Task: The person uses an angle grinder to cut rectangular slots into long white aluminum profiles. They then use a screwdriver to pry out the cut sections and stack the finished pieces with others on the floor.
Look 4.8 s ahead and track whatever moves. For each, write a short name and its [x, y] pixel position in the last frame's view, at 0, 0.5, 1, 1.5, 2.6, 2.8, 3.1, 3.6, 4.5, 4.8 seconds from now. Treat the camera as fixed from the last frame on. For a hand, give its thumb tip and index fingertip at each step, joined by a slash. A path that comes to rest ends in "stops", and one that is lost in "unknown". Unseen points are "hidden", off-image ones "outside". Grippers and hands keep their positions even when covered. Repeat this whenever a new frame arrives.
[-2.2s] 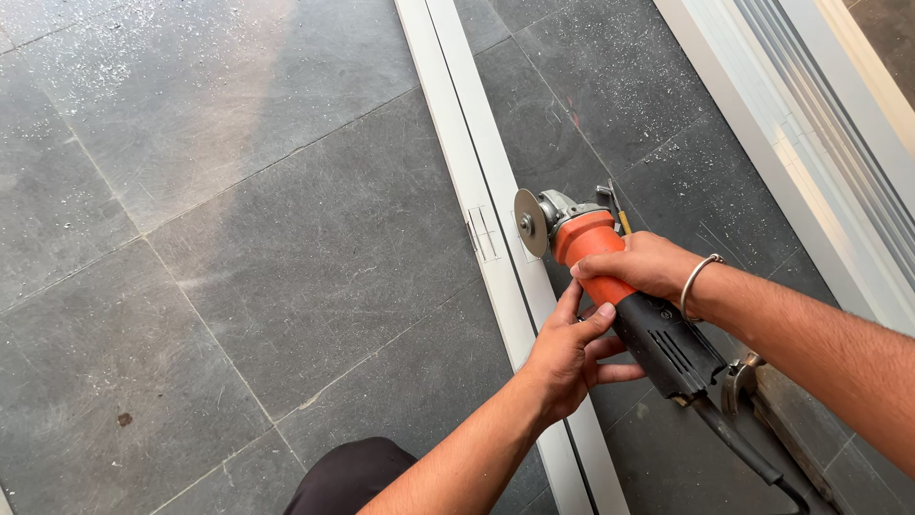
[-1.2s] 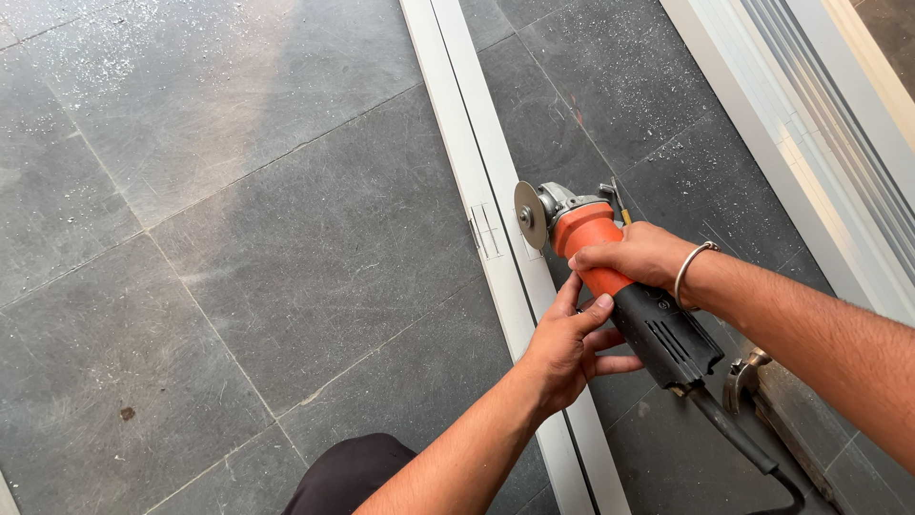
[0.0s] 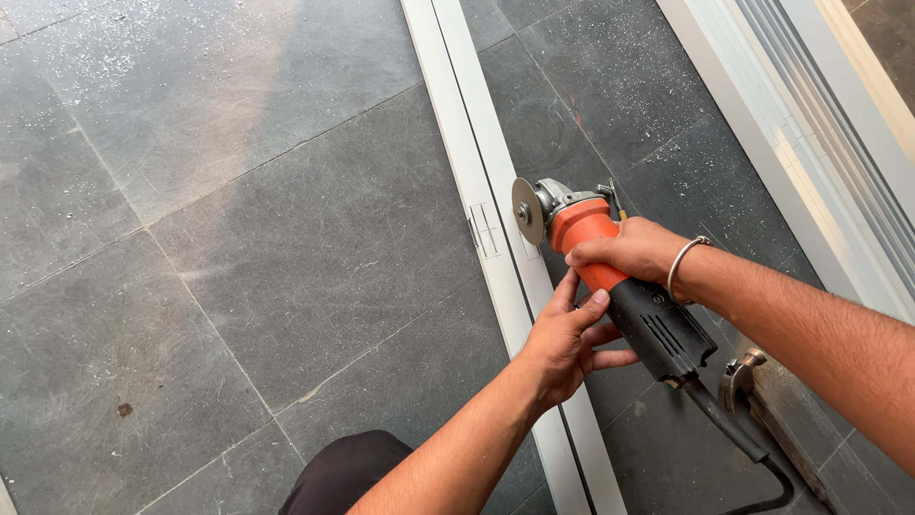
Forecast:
orange and black angle grinder: [615, 282] [612, 307] [616, 322] [613, 339] [598, 352] [604, 367] [612, 390] [680, 364] [756, 475] [791, 503]
long white aluminum profile: [522, 249] [522, 249] [522, 249] [522, 249] [522, 249] [522, 249] [522, 249] [522, 249] [512, 245] [478, 183]
long white aluminum profile: [485, 230] [485, 230] [485, 230] [485, 230] [485, 230] [485, 230] [485, 230] [485, 230] [481, 251] [451, 187]
left hand: [605, 292]/[587, 260] [604, 319]/[584, 283] [606, 334]/[588, 297] [601, 351]/[584, 310] [588, 368]/[574, 328] [594, 378]/[578, 339] [607, 405]/[587, 348] [590, 388]/[589, 331] [579, 405]/[537, 339] [538, 344]/[499, 269]
right hand: [577, 262]/[593, 267] [576, 285]/[590, 288] [579, 299]/[588, 304] [575, 315]/[586, 318] [564, 330]/[575, 333] [568, 342]/[580, 346] [571, 356]/[576, 359] [667, 319]/[648, 331] [749, 434]/[719, 430] [793, 464]/[759, 462]

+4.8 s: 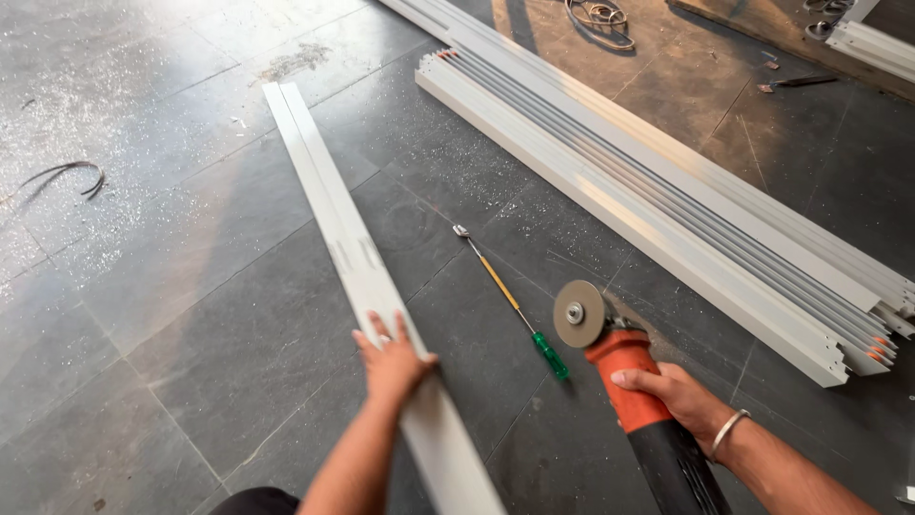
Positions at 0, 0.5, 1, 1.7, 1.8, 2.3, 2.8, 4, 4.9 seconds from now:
orange and black angle grinder: [640, 412] [656, 410] [618, 385] [658, 406] [661, 406] [626, 400] [573, 379] [523, 344] [521, 343]
long white aluminum profile: [369, 253] [288, 216] [330, 258] [453, 249] [457, 256] [418, 241] [413, 340] [431, 342] [431, 341]
long white aluminum profile: [343, 257] [266, 222] [262, 215] stops
left hand: [437, 358]/[392, 308] [318, 334]/[292, 291] [354, 377]/[313, 360] [396, 345]/[375, 313] [394, 347]/[375, 317] [355, 327]/[340, 298] [356, 411]/[331, 383] [393, 384]/[366, 366] [398, 381]/[369, 360]
right hand: [618, 373]/[619, 393] [633, 377]/[637, 398] [599, 352]/[599, 373] [638, 370]/[634, 395] [641, 371]/[636, 393] [603, 366]/[607, 383] [541, 358]/[551, 360] [487, 343]/[510, 328] [487, 342]/[509, 329]

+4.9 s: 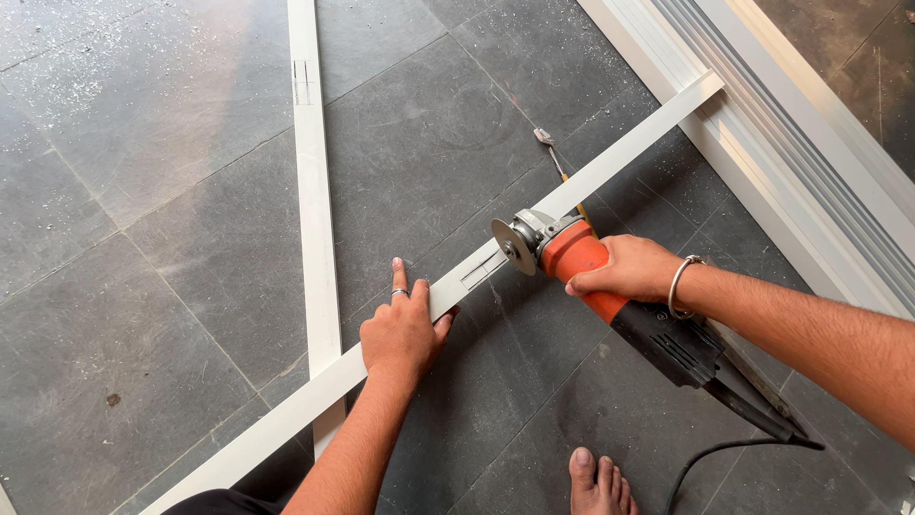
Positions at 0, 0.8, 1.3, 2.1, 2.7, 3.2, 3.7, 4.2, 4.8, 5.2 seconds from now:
orange and black angle grinder: [608, 299] [605, 297] [608, 298] [612, 300] [586, 322] [585, 322] [586, 324] [589, 324] [589, 321] [641, 303]
long white aluminum profile: [479, 267] [481, 267] [484, 267] [490, 263] [466, 277] [465, 280] [466, 281] [468, 281] [472, 278] [506, 256]
left hand: [451, 313]/[418, 284] [453, 313]/[420, 287] [457, 310]/[421, 286] [464, 309]/[421, 287] [451, 317]/[422, 286] [453, 316]/[424, 285] [453, 316]/[425, 286] [455, 315]/[425, 286] [456, 316]/[429, 282] [430, 274]/[386, 235]

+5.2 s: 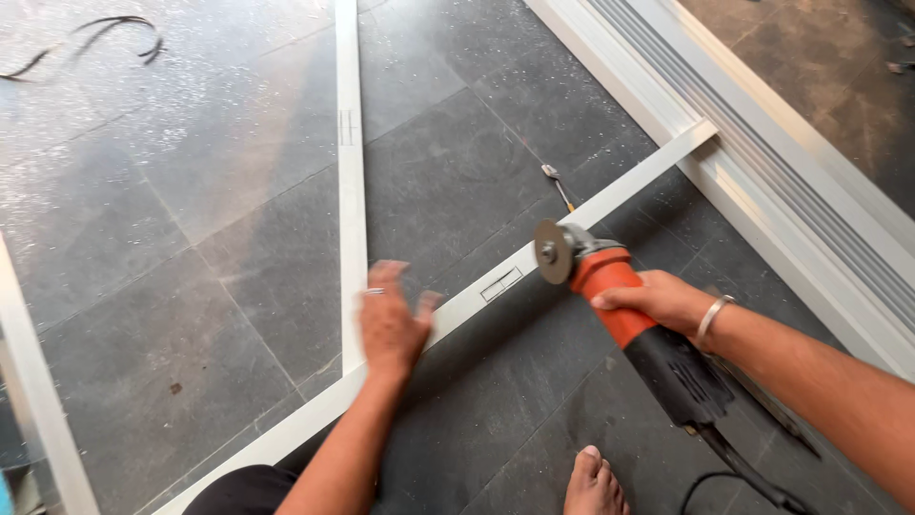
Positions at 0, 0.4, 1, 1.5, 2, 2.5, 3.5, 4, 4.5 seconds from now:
orange and black angle grinder: [629, 325] [628, 338] [655, 354] [667, 362] [733, 348] [721, 346] [705, 355] stops
long white aluminum profile: [349, 127] [348, 111] [373, 91] [433, 54] [566, 207] [593, 288] [598, 308] stops
left hand: [437, 298]/[399, 262] [359, 283]/[321, 264] [326, 273]/[302, 242] [305, 204]/[276, 184] [397, 328]/[374, 300] [432, 383]/[409, 353] [514, 374]/[485, 341] stops
right hand: [597, 302]/[606, 310] [601, 313]/[605, 320] [636, 328]/[637, 340] [650, 332]/[648, 345] [738, 315]/[701, 323] [714, 319]/[692, 321] [674, 338]/[687, 328] [669, 347]/[687, 330] [670, 346]/[687, 330]

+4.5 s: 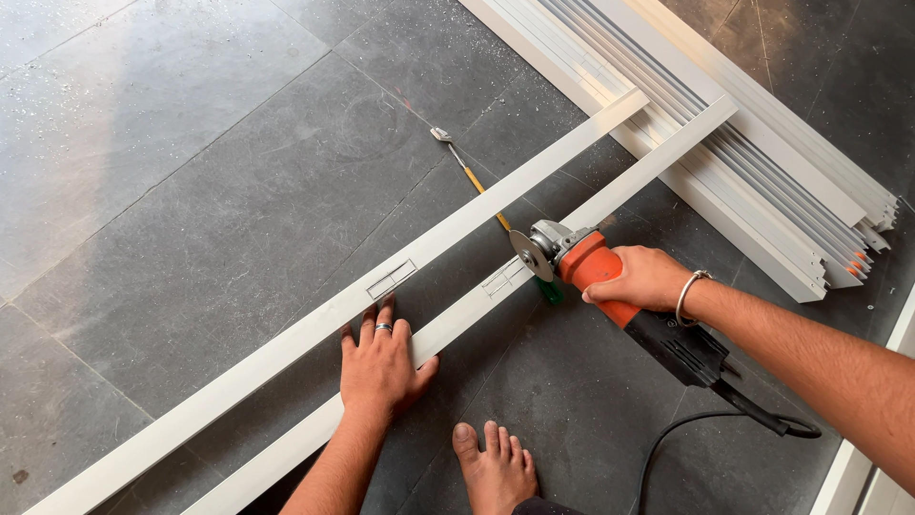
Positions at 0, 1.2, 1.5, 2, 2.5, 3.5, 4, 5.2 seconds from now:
orange and black angle grinder: [620, 306] [625, 308] [628, 309] [623, 319] [603, 327] [602, 328] [602, 327] [625, 339]
long white aluminum profile: [503, 279] [506, 279] [507, 279] [508, 281] [501, 289] [501, 290] [501, 289] [524, 269]
left hand: [434, 360]/[398, 331] [438, 359]/[401, 331] [438, 359]/[402, 330] [452, 351]/[414, 322] [453, 349]/[415, 322] [454, 349]/[415, 322] [455, 349]/[416, 322] [491, 357]/[466, 312]
right hand: [589, 300]/[607, 278] [592, 301]/[609, 282] [594, 301]/[612, 283] [590, 310]/[607, 292] [571, 321]/[589, 300] [571, 323]/[590, 303] [572, 321]/[591, 303] [611, 302]/[589, 315]

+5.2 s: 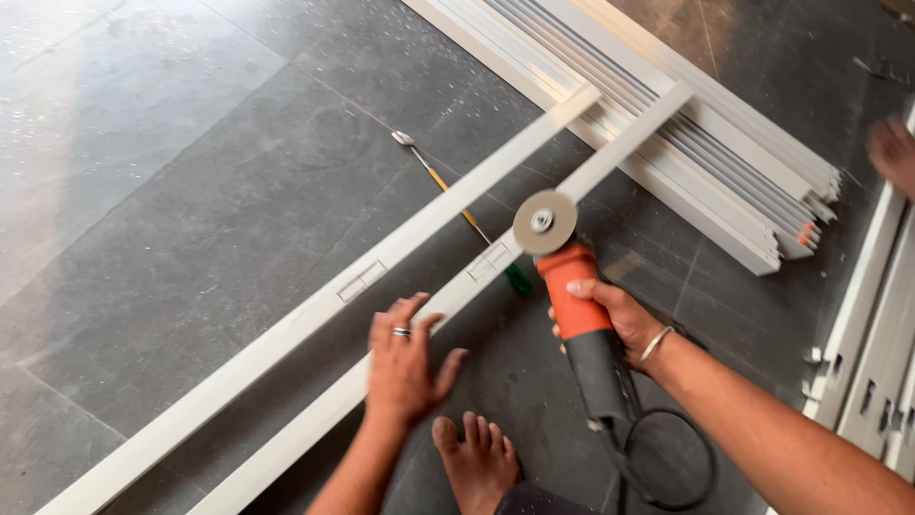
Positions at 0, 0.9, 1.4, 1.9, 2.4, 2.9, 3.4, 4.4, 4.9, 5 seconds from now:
orange and black angle grinder: [582, 319] [623, 351] [575, 397] [614, 404] [640, 414] stops
long white aluminum profile: [360, 280] [360, 280] [360, 280] [360, 280] [360, 280] [360, 280] [331, 265] [311, 231] [244, 220] [258, 226]
long white aluminum profile: [489, 262] [489, 262] [489, 262] [489, 262] [457, 267] [372, 300] [355, 286] [321, 265] [253, 253] [263, 258]
green-handled screwdriver with yellow shaft: [470, 219] [470, 219] [470, 219] [470, 219] [470, 219] [470, 219] [476, 227] [432, 160] [370, 194] [378, 172]
left hand: [463, 350]/[436, 309] [618, 453]/[575, 379] [609, 470]/[555, 441] [476, 383]/[467, 352] [381, 354]/[359, 320] [286, 392]/[258, 366] [273, 375]/[236, 349] [218, 354]/[204, 312] [116, 321]/[124, 267] [135, 333]/[142, 270]
right hand: [573, 287]/[556, 302] [632, 320]/[595, 305] [553, 381]/[562, 359] [586, 401]/[616, 365] [651, 387]/[647, 358] [549, 271]/[552, 243] [504, 270]/[511, 253] [486, 202]/[478, 197] [435, 221]/[429, 215] [437, 211]/[428, 201]

